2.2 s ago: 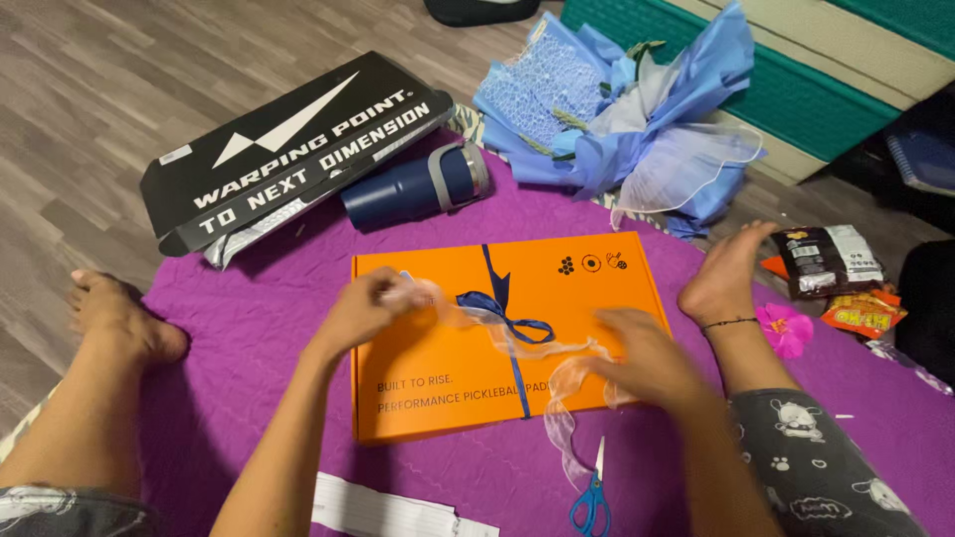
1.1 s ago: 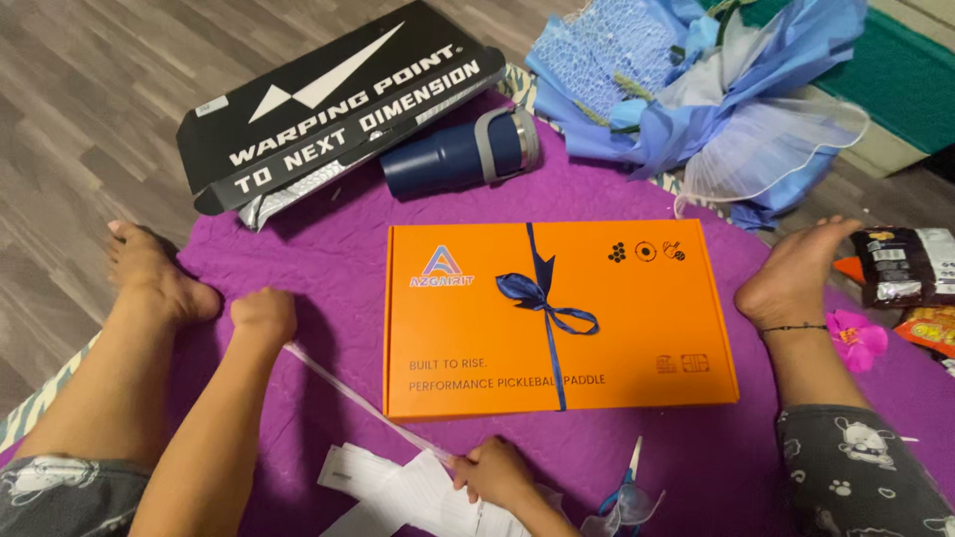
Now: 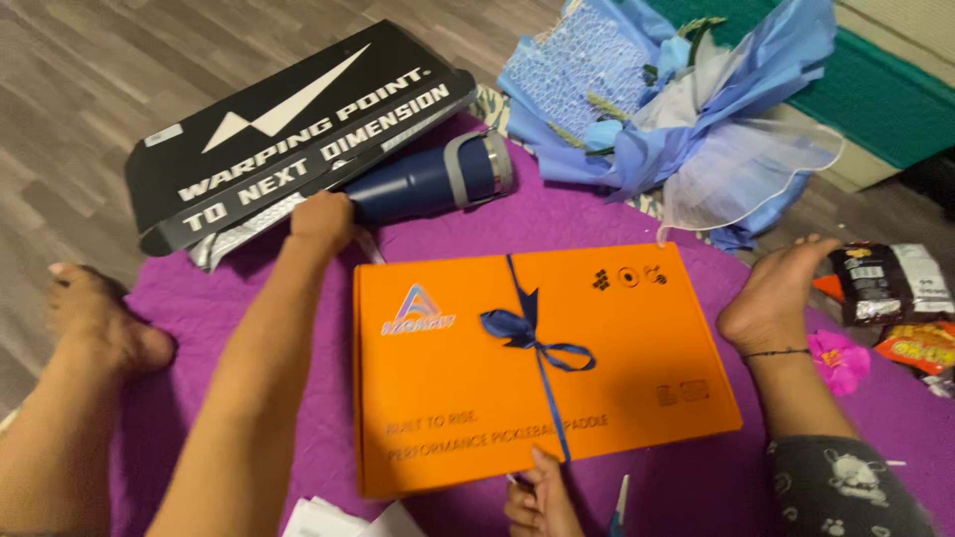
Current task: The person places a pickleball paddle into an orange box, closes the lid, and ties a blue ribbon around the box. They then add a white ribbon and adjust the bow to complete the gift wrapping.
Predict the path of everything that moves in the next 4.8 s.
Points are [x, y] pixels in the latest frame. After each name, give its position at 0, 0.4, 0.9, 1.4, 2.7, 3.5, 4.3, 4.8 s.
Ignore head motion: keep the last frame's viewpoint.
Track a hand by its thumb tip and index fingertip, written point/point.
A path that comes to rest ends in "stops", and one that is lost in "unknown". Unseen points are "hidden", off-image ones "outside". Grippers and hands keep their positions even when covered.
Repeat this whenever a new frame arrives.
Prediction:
sheer white ribbon: [369, 248] [454, 241] [540, 218] [545, 344] [529, 346] [536, 369] [540, 347] [532, 351]
left hand: [368, 239]/[344, 222] [456, 215]/[450, 207] [619, 85]/[616, 95] [556, 450]/[554, 436] [532, 349]/[523, 344] [533, 342]/[522, 336] [537, 328]/[535, 321] [514, 323]/[503, 339]
right hand: [537, 452]/[504, 465] [824, 252]/[785, 241] [852, 249]/[808, 244] [576, 359]/[556, 355] [561, 319]/[561, 314] [559, 434]/[568, 417] [561, 365]/[558, 368] [571, 370]/[577, 371]

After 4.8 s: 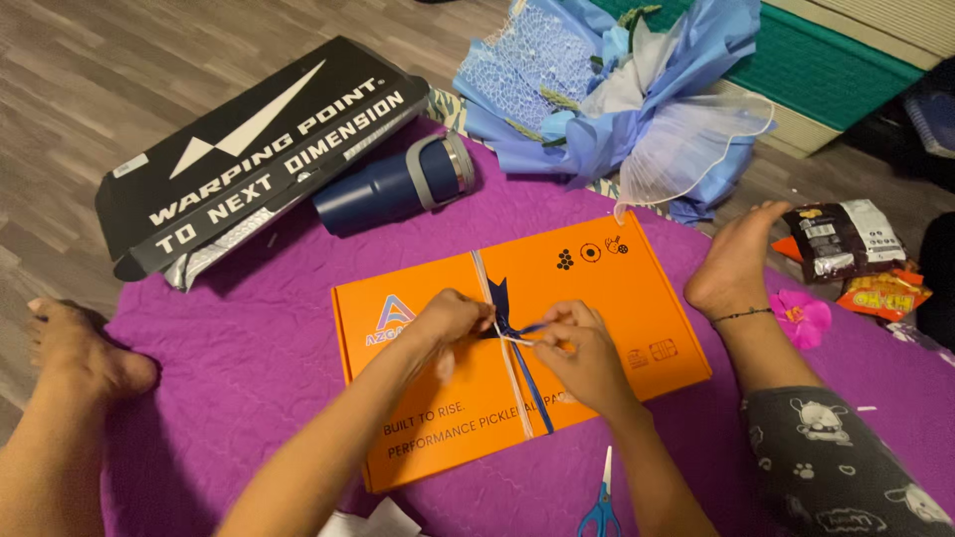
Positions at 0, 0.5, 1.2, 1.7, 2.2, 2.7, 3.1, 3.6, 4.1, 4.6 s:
sheer white ribbon: [504, 336] [506, 318] [499, 311] [494, 309] [499, 312] [497, 311] [499, 321] [495, 339] stops
left hand: [486, 312]/[477, 329] [505, 309]/[506, 321] [492, 303]/[491, 314] [487, 304]/[489, 312] [492, 307]/[490, 310] [503, 298]/[492, 301] [471, 311]/[468, 310] [360, 326]/[352, 321] [346, 314]/[342, 285] [345, 329]/[349, 303]
right hand: [540, 346]/[546, 347] [519, 292]/[500, 297] [501, 324]/[504, 322] [494, 318]/[505, 315] [503, 314]/[512, 309] [504, 320]/[511, 307] [535, 334]/[539, 326] [668, 298]/[660, 299] [694, 320]/[676, 301] [692, 309]/[696, 291]

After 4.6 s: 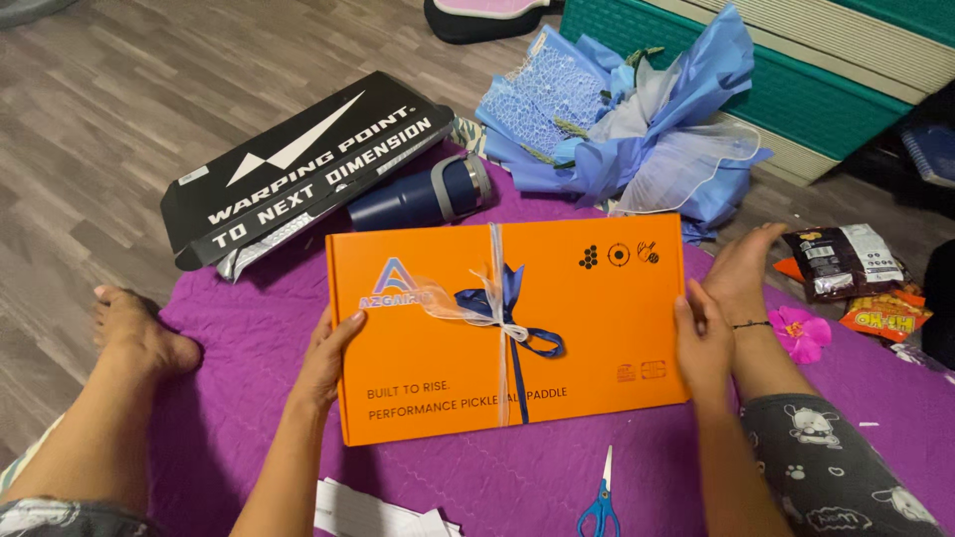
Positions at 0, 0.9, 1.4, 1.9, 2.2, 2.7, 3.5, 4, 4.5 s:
left hand: [359, 316]/[363, 295] [356, 328]/[362, 309] [351, 331]/[362, 313] [357, 340]/[361, 318] [366, 332]/[366, 316] [404, 327]/[362, 299] [331, 334]/[355, 352] [342, 347]/[365, 343] [331, 348]/[352, 341]
right hand: [680, 304]/[685, 289] [575, 298]/[596, 285] [647, 324]/[683, 305] [673, 338]/[643, 339] [684, 348]/[659, 339] [684, 367]/[661, 351] [689, 373]/[660, 361] [774, 206]/[747, 194] [680, 352]/[648, 346]

